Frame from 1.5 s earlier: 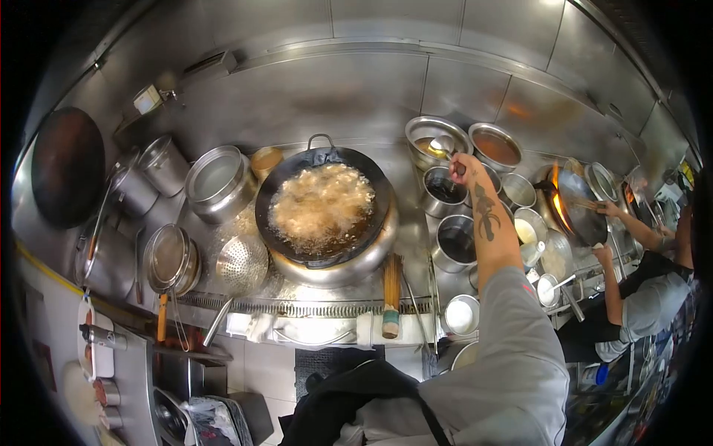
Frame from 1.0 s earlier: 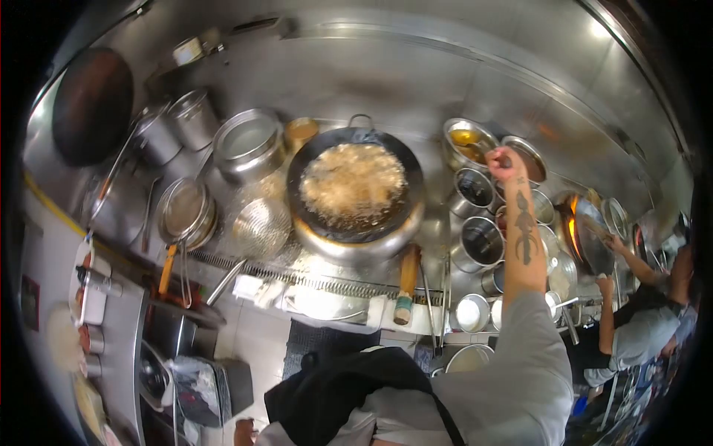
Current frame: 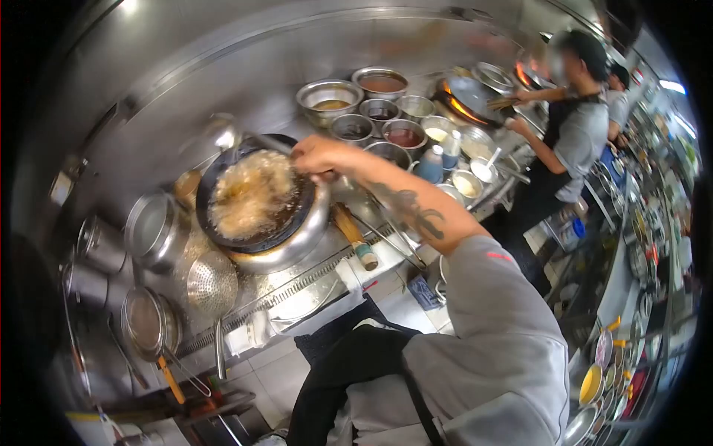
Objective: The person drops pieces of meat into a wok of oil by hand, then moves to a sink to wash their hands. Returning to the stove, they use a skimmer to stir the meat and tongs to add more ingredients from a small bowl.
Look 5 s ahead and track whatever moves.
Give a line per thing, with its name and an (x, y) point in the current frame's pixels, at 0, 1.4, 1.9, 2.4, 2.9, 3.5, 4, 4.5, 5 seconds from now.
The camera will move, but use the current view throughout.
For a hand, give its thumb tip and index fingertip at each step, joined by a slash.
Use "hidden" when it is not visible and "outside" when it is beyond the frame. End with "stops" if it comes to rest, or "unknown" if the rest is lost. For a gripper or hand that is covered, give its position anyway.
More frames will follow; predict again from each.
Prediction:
long steel ladle: (231, 137) (287, 91) (249, 149) (345, 184) (350, 190) stops
wire skimmer with wooden handle: (153, 341) (153, 341) (153, 341) (153, 343) (155, 343) (131, 285) (187, 182) (201, 188) (201, 190)
fine mesh strainer with metal handle: (145, 321) (145, 321) (145, 321) (145, 321) (145, 321) (165, 195) (256, 143) (248, 160) (247, 160)
left hand: (260, 397)/(261, 396) outside (174, 420)/(179, 414) (159, 382)/(169, 376) (170, 374)/(172, 370) (152, 346)/(153, 342) (190, 241)/(187, 237) (192, 245)/(189, 241) (189, 246)/(191, 245)
right hand: (300, 169)/(298, 171) (333, 86)/(326, 91) (285, 203)/(286, 202) (385, 273)/(386, 257) (222, 346)/(220, 335) (226, 288)/(223, 271) (324, 177)/(311, 169) (315, 171)/(307, 165) (315, 164)/(304, 159)

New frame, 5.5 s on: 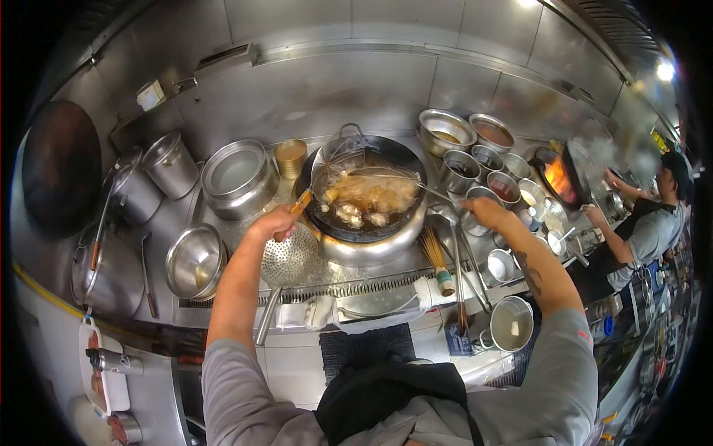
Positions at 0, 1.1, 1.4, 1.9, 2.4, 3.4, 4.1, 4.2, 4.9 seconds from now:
wire skimmer with wooden handle: (332, 178) (347, 200) (338, 201) (345, 209) (354, 208) (347, 214) stops
fine mesh strainer with metal handle: (384, 175) (412, 140) (416, 164) (420, 162) (427, 155) (238, 162) (194, 261) stops
long metal tongs: (474, 273) (474, 273) (474, 273) (474, 273) (474, 273) (474, 273) (474, 273) (470, 263) (546, 322)
left hand: (297, 217)/(299, 217) (304, 237)/(306, 217) (289, 252)/(293, 232) (305, 260)/(306, 244) (323, 263)/(321, 243) (245, 366)/(224, 357) (236, 367)/(257, 361) (253, 372)/(276, 370) (385, 355)/(382, 356)
right hand: (473, 214)/(460, 202) (457, 222)/(453, 204) (451, 231)/(447, 219) (453, 231)/(452, 223) (453, 226)/(452, 215) (260, 239)/(255, 231) (446, 274)/(448, 269) (472, 287)/(476, 284) (519, 367)/(534, 358)

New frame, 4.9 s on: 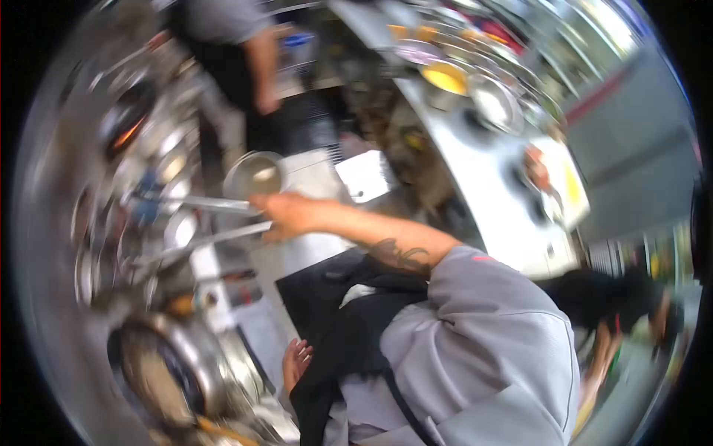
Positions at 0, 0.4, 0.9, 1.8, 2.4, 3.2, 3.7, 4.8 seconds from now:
long metal tongs: (206, 204) (502, 159) (589, 251) (278, 391) (169, 445) outside (132, 420) outside
small steel bowl: (546, 205) (546, 205) (546, 206) (216, 401) outside outside outside outside
pale floured food piece: hidden (588, 211) (580, 206) outside outside hidden hidden hidden
pale floured food piece: hidden (580, 210) (571, 205) outside outside outside outside hidden
left hand: (294, 346)/(299, 341) (432, 259)/(429, 255) (547, 212)/(543, 208) (250, 416)/(253, 417) outside outside outside outside
right hand: (262, 236)/(253, 212) (506, 212)/(511, 195) (583, 288)/(590, 282) (359, 359)/(321, 356) (172, 414)/(154, 413) (147, 427)/(136, 429) (127, 398)/(116, 392) (137, 440)/(132, 443)

